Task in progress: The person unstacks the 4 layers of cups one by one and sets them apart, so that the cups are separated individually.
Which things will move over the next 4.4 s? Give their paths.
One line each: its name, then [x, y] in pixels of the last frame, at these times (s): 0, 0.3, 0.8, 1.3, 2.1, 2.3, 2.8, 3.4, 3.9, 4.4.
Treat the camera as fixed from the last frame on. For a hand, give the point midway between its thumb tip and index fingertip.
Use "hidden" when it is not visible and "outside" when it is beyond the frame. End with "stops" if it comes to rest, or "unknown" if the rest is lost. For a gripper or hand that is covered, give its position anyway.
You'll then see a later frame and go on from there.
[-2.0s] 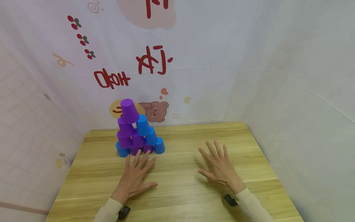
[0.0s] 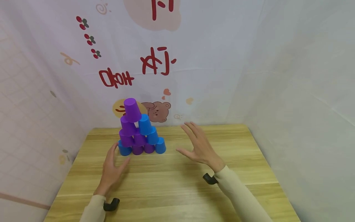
right hand: [179, 139] [172, 133] [161, 123] [156, 116] [144, 111] [140, 109] [132, 105] [129, 104] [128, 104] [132, 103]

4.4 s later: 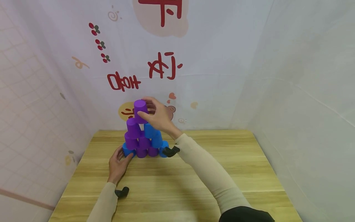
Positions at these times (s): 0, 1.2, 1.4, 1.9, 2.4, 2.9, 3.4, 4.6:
purple plastic cup: [141, 112] [185, 127] [187, 132] [189, 140] [189, 144] stops
right hand: [139, 106] [186, 123] [187, 128] [190, 137] [190, 141] [190, 142] [190, 142] [190, 127]

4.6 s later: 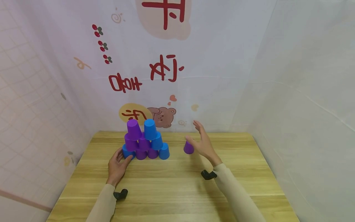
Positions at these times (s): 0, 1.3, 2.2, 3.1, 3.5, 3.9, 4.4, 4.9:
blue plastic cup: [150, 129] [150, 129] [150, 129] [150, 129] [150, 129] [150, 128] [158, 126] [171, 129]
right hand: [190, 129] [162, 116] [149, 124] [147, 125] [147, 125] [148, 124] [157, 122] [171, 125]

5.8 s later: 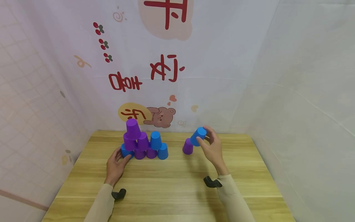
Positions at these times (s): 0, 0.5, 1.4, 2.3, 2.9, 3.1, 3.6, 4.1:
blue plastic cup: [198, 136] [202, 140] [200, 147] stops
right hand: [200, 133] [204, 137] [201, 144] [200, 145] [201, 144] [201, 143] [202, 140] [201, 134]

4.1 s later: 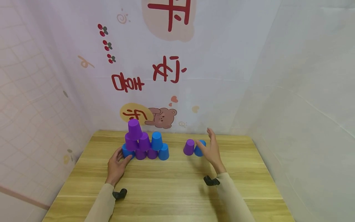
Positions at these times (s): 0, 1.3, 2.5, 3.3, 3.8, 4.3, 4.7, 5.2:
purple plastic cup: [135, 129] [135, 129] [135, 129] [135, 129] [135, 129] [135, 128] [139, 128] [151, 127]
right hand: [202, 134] [169, 123] [137, 123] [130, 124] [129, 124] [129, 124] [134, 124] [147, 124]

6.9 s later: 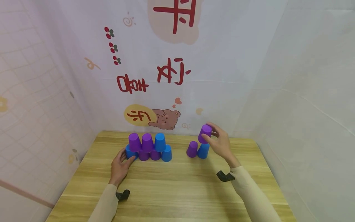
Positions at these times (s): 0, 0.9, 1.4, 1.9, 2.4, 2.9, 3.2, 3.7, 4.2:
purple plastic cup: [205, 134] [217, 143] [216, 149] [215, 151] stops
right hand: [205, 130] [218, 139] [217, 146] [215, 149] [215, 149] [215, 149] [215, 148] [216, 146] [213, 141]

